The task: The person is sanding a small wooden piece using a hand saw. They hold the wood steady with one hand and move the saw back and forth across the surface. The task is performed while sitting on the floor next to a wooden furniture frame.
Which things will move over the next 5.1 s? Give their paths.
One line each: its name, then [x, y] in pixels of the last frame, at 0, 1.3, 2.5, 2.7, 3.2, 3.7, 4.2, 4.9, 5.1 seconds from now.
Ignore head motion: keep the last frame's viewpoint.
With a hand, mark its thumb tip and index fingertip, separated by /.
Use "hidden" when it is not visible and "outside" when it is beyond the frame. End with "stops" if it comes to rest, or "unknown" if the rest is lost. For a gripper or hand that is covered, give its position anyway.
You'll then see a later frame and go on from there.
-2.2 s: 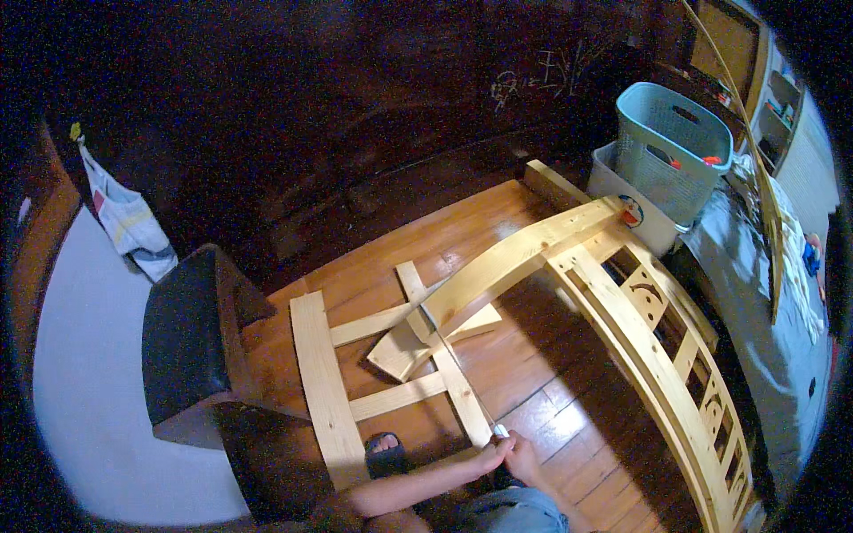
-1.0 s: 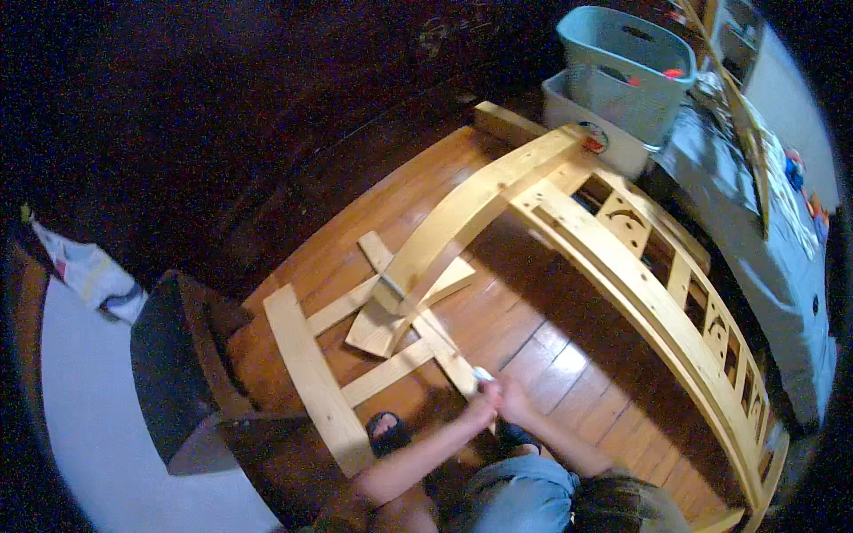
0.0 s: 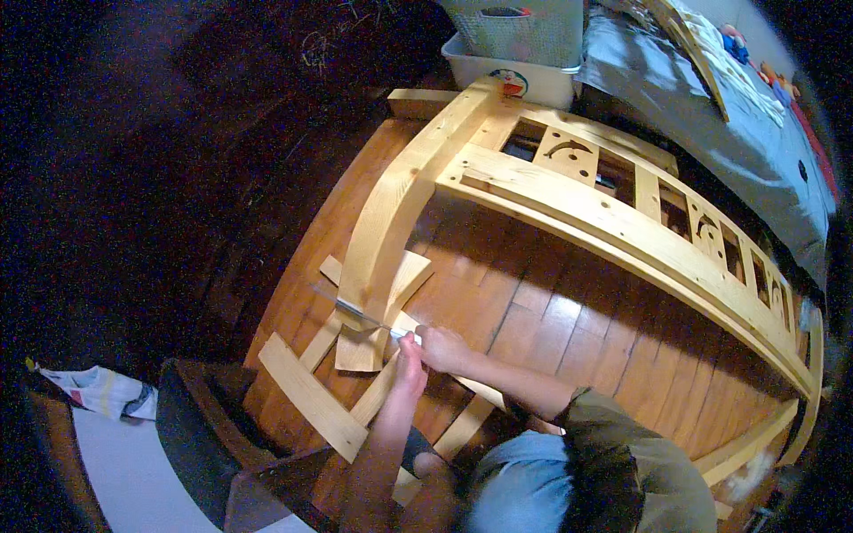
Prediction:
hand saw with red and white handle: [378, 324] [388, 325] [378, 314] [441, 335] [368, 314] [452, 325] [428, 325] [459, 336] [423, 325]
left hand: [406, 332]/[423, 330] [429, 344]/[447, 344] [432, 332]/[449, 338] [490, 357]/[504, 363] [413, 328]/[429, 329] [518, 355]/[522, 355] [483, 347]/[498, 352] [504, 363]/[516, 365] [482, 347]/[497, 356]
right hand: [412, 346]/[424, 342] [432, 355]/[443, 352] [432, 349]/[437, 344] [482, 371]/[486, 366] [414, 345]/[419, 340] [502, 372]/[500, 365] [476, 364]/[478, 357] [497, 376]/[496, 374] [476, 362]/[478, 356]

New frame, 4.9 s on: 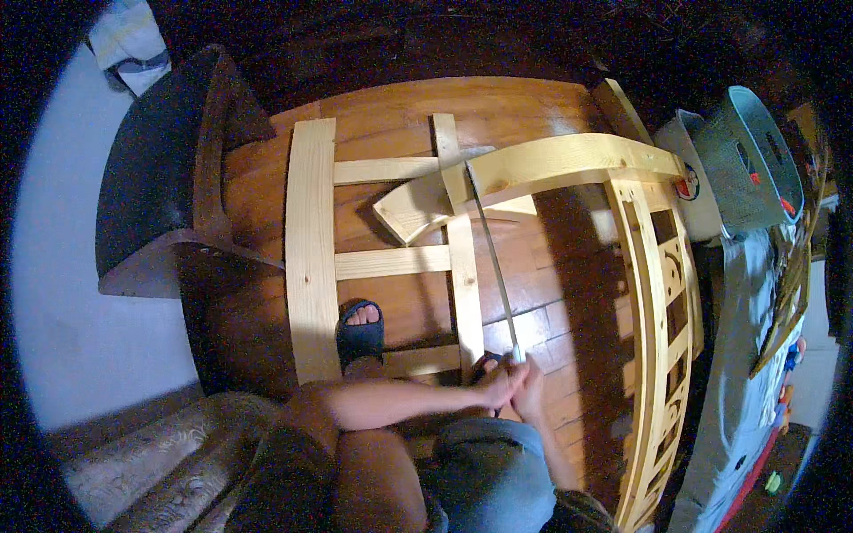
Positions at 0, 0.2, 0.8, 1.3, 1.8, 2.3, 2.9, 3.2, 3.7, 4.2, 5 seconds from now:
hand saw with red and white handle: [504, 293] [488, 255] [490, 278] [499, 292] [475, 220] [485, 209] [491, 240] [486, 247] [479, 213] [500, 257] [503, 281]
left hand: [516, 349]/[514, 357] [515, 321]/[511, 338] [515, 342]/[509, 347] [517, 351]/[509, 354] [506, 279]/[503, 293] [503, 265]/[500, 278] [512, 298]/[509, 318] [515, 309]/[512, 318] [504, 263]/[499, 275] [511, 315]/[510, 329] [534, 360]/[515, 375]
right hand: [504, 355]/[503, 351] [500, 328]/[501, 323] [500, 345]/[501, 338] [499, 352]/[501, 346] [493, 288]/[495, 288] [490, 273]/[495, 271] [494, 305]/[499, 299] [499, 311]/[502, 309] [486, 271]/[488, 270] [493, 319]/[499, 314] [514, 350]/[514, 342]

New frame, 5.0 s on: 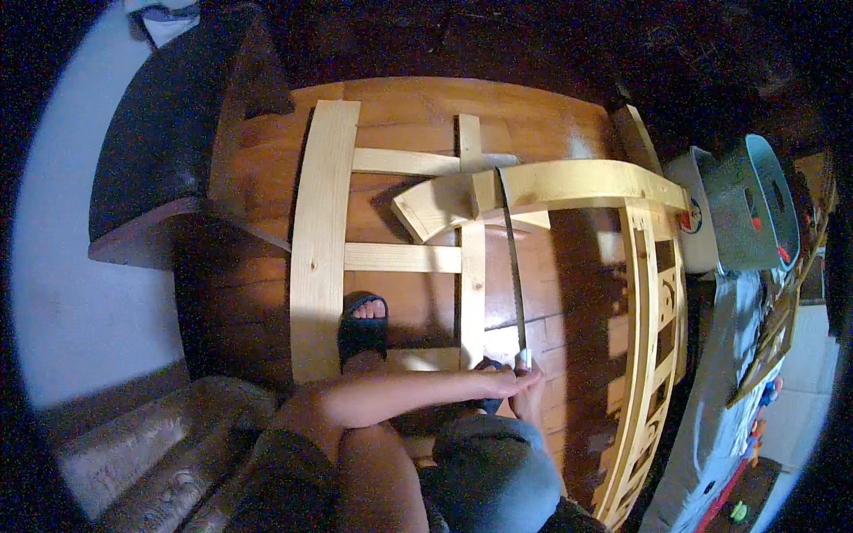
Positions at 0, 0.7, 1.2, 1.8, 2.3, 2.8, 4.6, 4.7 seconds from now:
hand saw with red and white handle: [516, 290] [501, 242] [501, 237] [509, 226] [511, 273] [515, 307] [509, 216] [508, 220]
left hand: [540, 371]/[517, 383] [432, 241]/[426, 222] [431, 247]/[417, 220] [442, 254]/[428, 226] [447, 280]/[435, 245] [428, 278]/[411, 244] [421, 294]/[409, 249] [419, 293]/[406, 249]
right hand: [519, 359]/[517, 352] [504, 304]/[501, 309] [514, 297]/[509, 303] [513, 276]/[506, 298] [514, 334]/[509, 337] [521, 362]/[516, 371] [514, 268]/[504, 277] [513, 268]/[504, 278]

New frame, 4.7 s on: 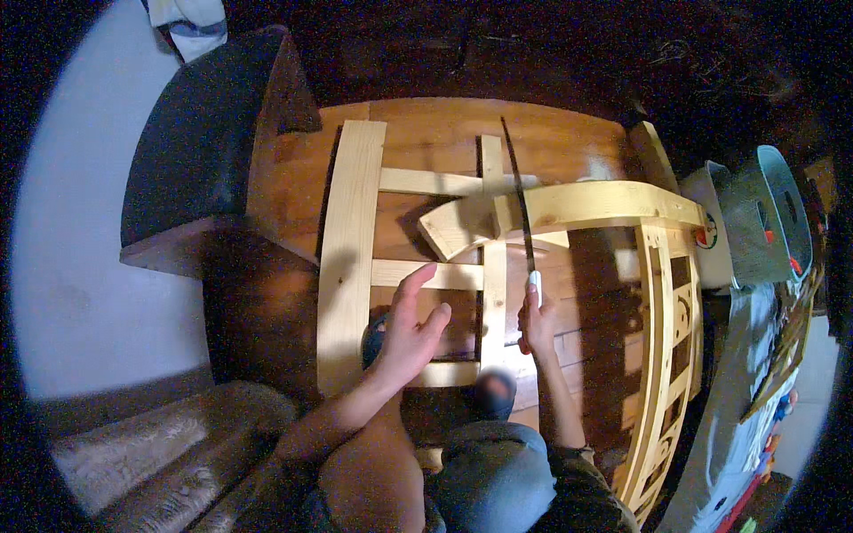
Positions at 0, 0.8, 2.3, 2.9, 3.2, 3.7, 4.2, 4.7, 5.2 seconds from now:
hand saw with red and white handle: [526, 240] [530, 290] [516, 303] [523, 304] [524, 296] [528, 292] [529, 297] [560, 312] [543, 279]
left hand: [443, 308]/[433, 267] [461, 303]/[451, 269] [436, 402]/[438, 374] [454, 510]/[458, 493] [470, 514]/[475, 499] [437, 513]/[438, 504] [456, 532]/[468, 508] outside [470, 369]/[489, 336]
right hand: [531, 286]/[522, 295] [534, 348]/[528, 362] [521, 357]/[516, 366] [528, 352]/[523, 361] [526, 351]/[519, 363] [532, 348]/[526, 347] [533, 348]/[527, 349] [557, 357]/[551, 378] [545, 304]/[540, 333]

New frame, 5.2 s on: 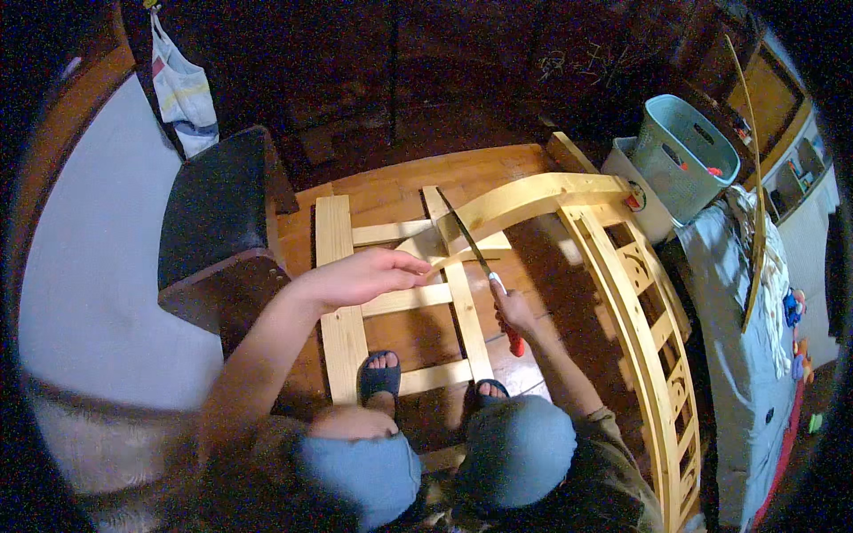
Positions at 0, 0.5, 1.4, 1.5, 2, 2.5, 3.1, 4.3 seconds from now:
hand saw with red and white handle: [485, 266] [485, 272] [477, 279] [490, 305] [490, 297] [482, 285] [485, 294] [488, 297]
left hand: [418, 281]/[430, 273] [444, 242]/[432, 244] [442, 244]/[444, 254] stops
right hand: [492, 283]/[499, 309] [502, 305]/[504, 323] [494, 317]/[491, 330] [510, 347]/[503, 358] [510, 336]/[509, 353] [500, 323]/[501, 340] [502, 329]/[500, 347] [505, 331]/[505, 348]

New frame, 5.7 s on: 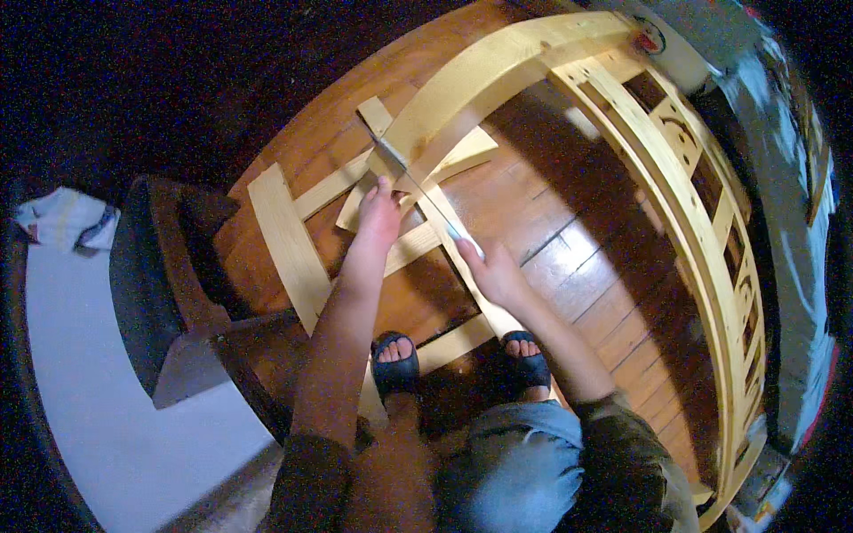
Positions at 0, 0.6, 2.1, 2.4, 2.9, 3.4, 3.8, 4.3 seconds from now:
hand saw with red and white handle: [435, 207] [442, 221] [420, 169] [473, 221] [456, 209] [476, 226] [454, 202] [480, 228]
left hand: [381, 174]/[397, 177] [391, 189]/[385, 186] [398, 174]/[410, 178] [398, 172]/[409, 178] [402, 176]/[413, 180] [401, 171]/[413, 174] stops
right hand: [463, 241]/[472, 254] [476, 262]/[480, 278] [460, 204]/[470, 237] [521, 273]/[522, 299] [498, 252]/[501, 284] [520, 272]/[520, 300] [498, 249]/[504, 278] [521, 275]/[519, 300]

